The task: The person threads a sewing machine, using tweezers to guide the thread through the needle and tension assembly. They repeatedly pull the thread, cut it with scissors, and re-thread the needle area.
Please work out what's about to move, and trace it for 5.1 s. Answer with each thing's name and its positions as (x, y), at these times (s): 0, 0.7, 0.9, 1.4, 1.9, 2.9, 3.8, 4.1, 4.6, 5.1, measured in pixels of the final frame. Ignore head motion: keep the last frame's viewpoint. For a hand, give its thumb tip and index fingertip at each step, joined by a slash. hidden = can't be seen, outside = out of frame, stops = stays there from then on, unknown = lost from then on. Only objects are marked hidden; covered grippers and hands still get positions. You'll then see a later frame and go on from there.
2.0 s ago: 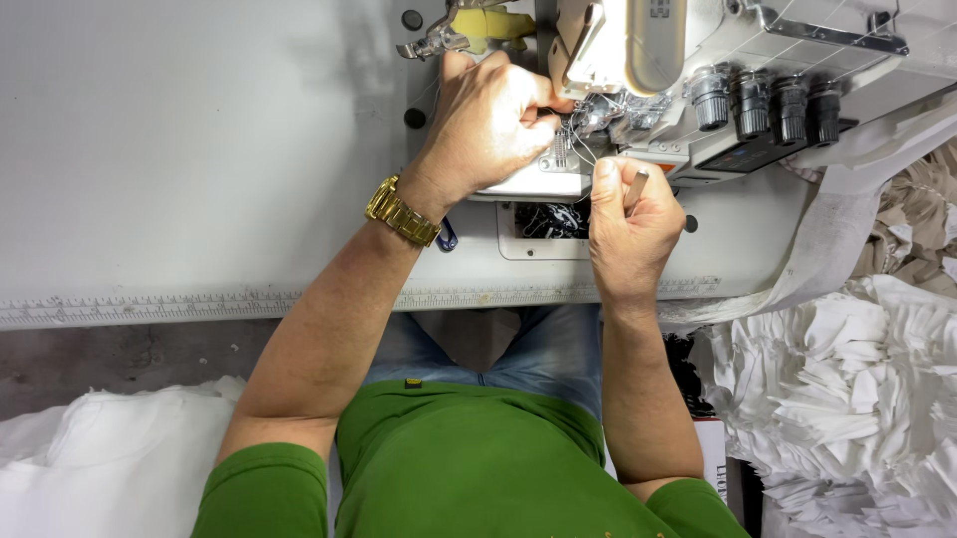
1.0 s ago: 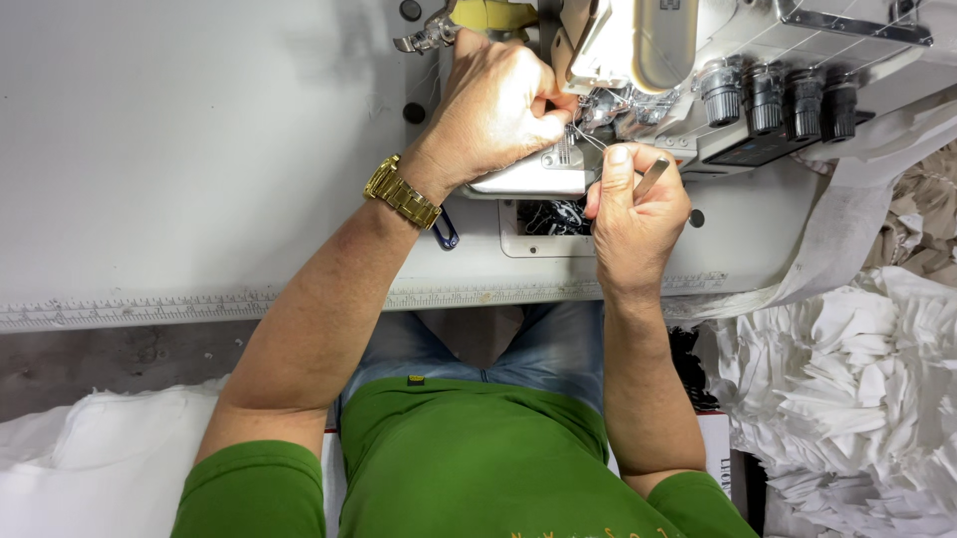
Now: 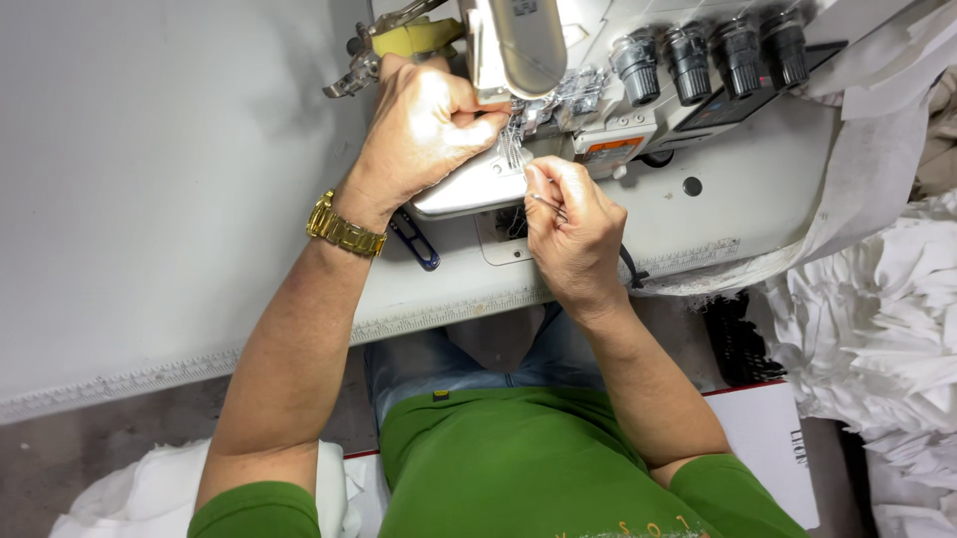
metal tweezers: (550, 205) (556, 215) (584, 213) (565, 200) (564, 193) (566, 201) (602, 206) (592, 201) (642, 223) (626, 224)
white sewing thread: (517, 148) (528, 149) (527, 140) (503, 130) (472, 127) (515, 136) (482, 118) (455, 115) (494, 123) (459, 126)
left hand: (500, 117)/(454, 139) (510, 112)/(449, 134) (503, 115)/(448, 140) (481, 114)/(448, 142) (432, 92)/(446, 84) (506, 112)/(447, 127) (438, 112)/(443, 119) (404, 125)/(407, 128) (483, 123)/(478, 126) (389, 127)/(403, 139)
right hand: (533, 171)/(535, 169) (546, 177)/(546, 167) (563, 181)/(570, 160) (521, 172)/(542, 149) (542, 167)/(536, 171) (540, 177)/(535, 168) (589, 175)/(567, 176) (559, 174)/(549, 163) (684, 201)/(621, 167) (666, 202)/(597, 179)

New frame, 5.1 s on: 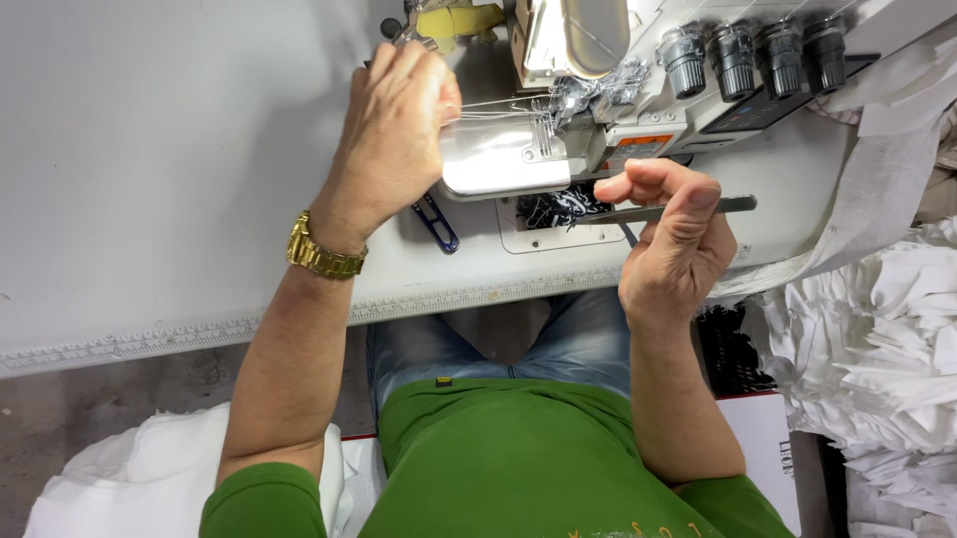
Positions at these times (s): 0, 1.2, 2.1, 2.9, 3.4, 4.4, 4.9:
metal tweezers: (662, 212) (678, 212) (621, 203) (595, 198) (584, 216) (601, 203) (661, 214)
white sewing thread: (498, 109) (502, 109) (504, 114) (522, 106) (540, 140) (536, 118) (536, 135)
left hand: (428, 104)/(442, 117) (457, 104)/(447, 118) (504, 130)/(476, 68) (492, 95)/(497, 105) (520, 119)/(525, 124) (512, 137)/(507, 146) (536, 193)/(530, 198)
right hand: (708, 191)/(634, 168) (749, 200)/(654, 170) (594, 193)/(608, 168) (574, 179)/(572, 156) (557, 191)/(556, 172) (580, 180)/(584, 160) (646, 209)/(637, 180)

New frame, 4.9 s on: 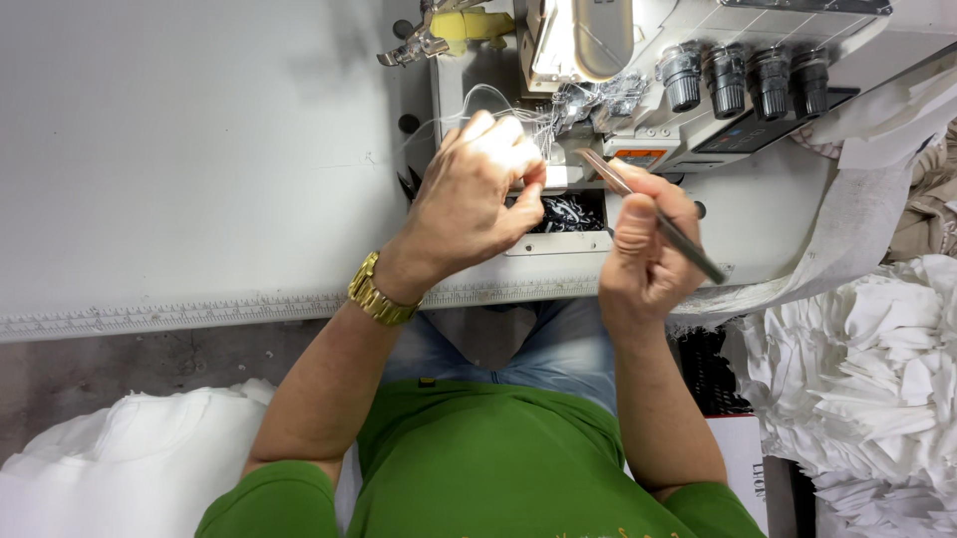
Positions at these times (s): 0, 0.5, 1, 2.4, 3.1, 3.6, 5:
metal tweezers: (652, 215) (545, 213) (504, 302) (624, 229) (666, 239) (617, 194) (657, 231)
white sewing thread: (538, 134) (535, 172) (544, 145) (537, 148) (551, 143) (543, 135) (549, 183)
left hand: (534, 191)/(528, 195) (489, 343)/(494, 354) (547, 107)/(545, 115) (518, 107)/(490, 7) (539, 104)/(517, 9) (508, 103)/(520, 102) (540, 143)/(537, 150)
right hand: (638, 209)/(631, 182) (529, 209)/(499, 198) (507, 310)/(495, 294) (636, 219)/(598, 196) (697, 235)/(642, 204) (599, 191)/(602, 169) (656, 230)/(646, 210)

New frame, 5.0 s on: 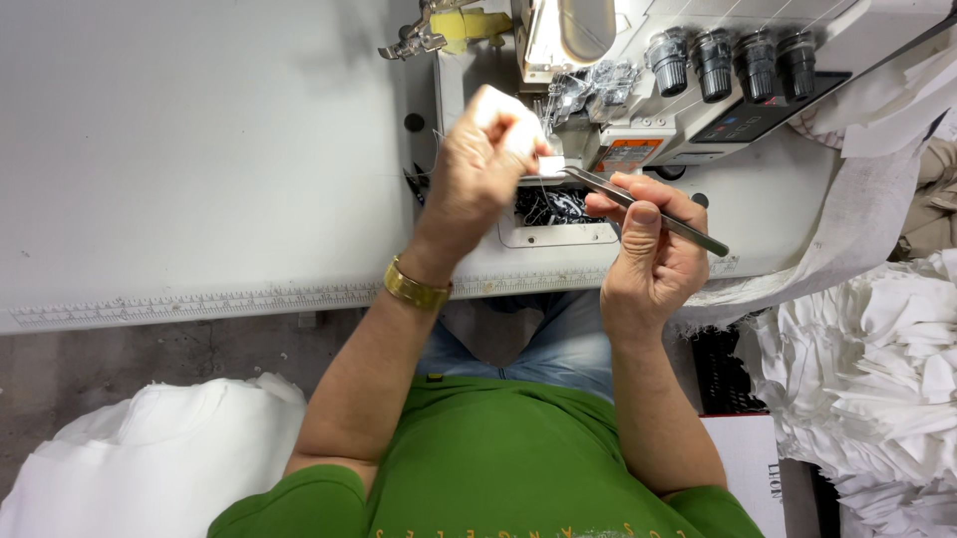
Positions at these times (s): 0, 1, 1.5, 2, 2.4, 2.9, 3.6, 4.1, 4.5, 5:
metal tweezers: (648, 211) (538, 259) (634, 244) (654, 219) (583, 170) (582, 177) (599, 197) (673, 218) (612, 174) (592, 170)
white sewing thread: (543, 167) (531, 186) (558, 178) (541, 160) (538, 147) (548, 138) (555, 155) (551, 162) (555, 165) (554, 134)
left hand: (533, 129)/(530, 136) (493, 142)/(466, 75) (532, 98)/(495, 0) (506, 107)/(499, 39) (535, 183)/(538, 130) (543, 99)/outside (542, 94)/outside (538, 95)/(528, 28) (528, 110)/(520, 47) (526, 112)/(518, 50)
right hand: (646, 208)/(637, 191) (512, 262)/(508, 247) (597, 230)/(593, 233) (630, 195)/(603, 203) (545, 146)/(555, 182) (549, 159)/(556, 154) (568, 179)/(567, 182) (719, 193)/(646, 179) (593, 164)/(597, 147) (573, 153)/(576, 135)

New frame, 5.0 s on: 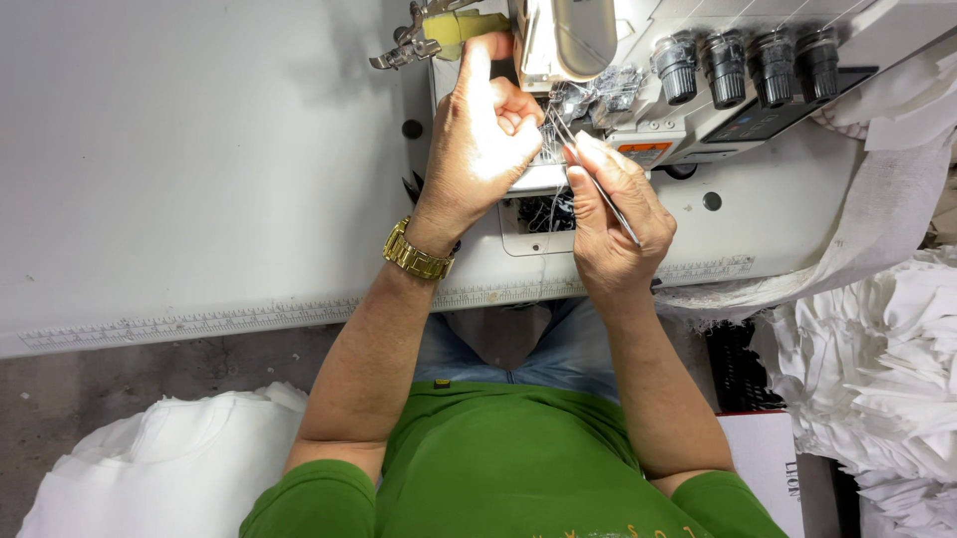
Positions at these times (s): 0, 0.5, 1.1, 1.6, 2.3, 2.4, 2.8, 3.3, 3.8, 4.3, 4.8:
metal tweezers: (598, 185) (592, 172) (446, 381) (559, 372) (715, 289) (659, 244) (587, 170) (584, 214) (578, 191) (574, 191) (587, 205)
white sewing thread: (558, 146) (517, 132) (514, 125) (458, 132) (460, 114) (460, 114) (550, 130) (545, 160) (545, 153) (545, 140) (552, 148)
left hand: (527, 123)/(517, 58) (508, 99)/(488, 58) (485, 144)/(484, 99) (222, 222)/(224, 196) (153, 107)/(135, 78) (333, 107)/(325, 97) (527, 130)/(522, 143) (513, 158)/(515, 142) (521, 159)/(534, 131) (513, 138)/(517, 129) (523, 167)/(519, 153)
right hand: (578, 168)/(580, 149) (567, 166)/(565, 149) (423, 388)/(414, 376) (565, 366)/(549, 371) (681, 258)/(683, 253) (621, 205)/(619, 195) (560, 143)/(550, 149) (553, 188)/(548, 195) (553, 168)/(549, 160) (557, 168)/(549, 144) (554, 178)/(568, 144)

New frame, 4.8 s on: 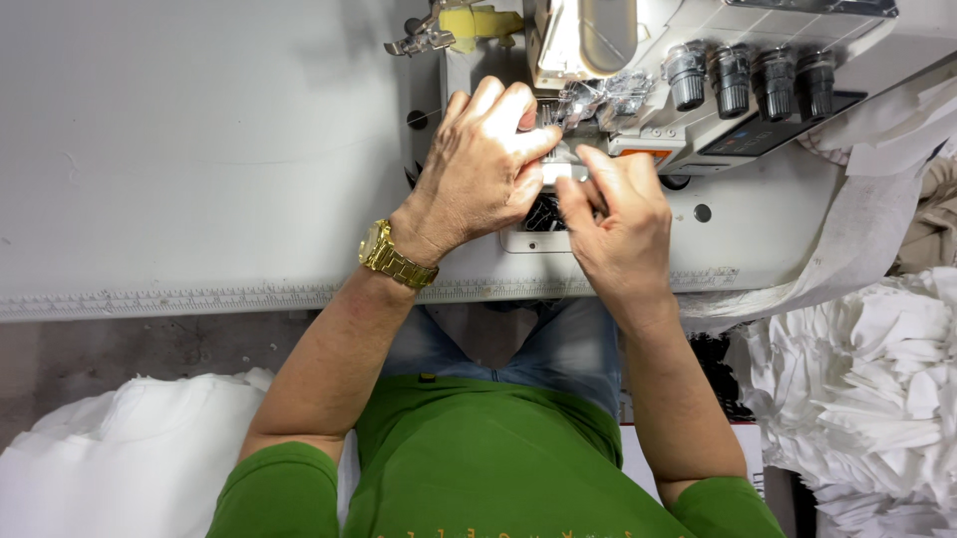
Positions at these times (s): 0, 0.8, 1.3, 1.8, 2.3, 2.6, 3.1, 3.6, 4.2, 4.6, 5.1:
metal tweezers: (594, 206) (601, 188) (621, 214) (620, 207) (587, 187) (588, 182) (625, 157) (627, 148) (594, 173) (575, 178) (626, 152)
white sewing thread: (562, 149) (544, 153) (560, 149) (566, 147) (558, 122) (558, 120) (558, 119) (555, 125) (549, 125) (551, 122) (552, 130)
left hand: (534, 165)/(531, 151) (509, 116)/(513, 51) (530, 109)/(535, 5) (531, 107)/outside (525, 107)/outside (531, 106)/(537, 12) (529, 106)/(543, 14) (528, 104)/(544, 20) stops
right hand: (564, 178)/(579, 145) (592, 195)/(601, 173) (617, 218)/(610, 193) (599, 194)/(613, 192) (574, 171)/(578, 154) (576, 168)/(575, 152) (599, 143)/(598, 130) (601, 134)/(599, 129) (579, 158)/(572, 144) (561, 160)/(554, 145) (601, 135)/(598, 136)

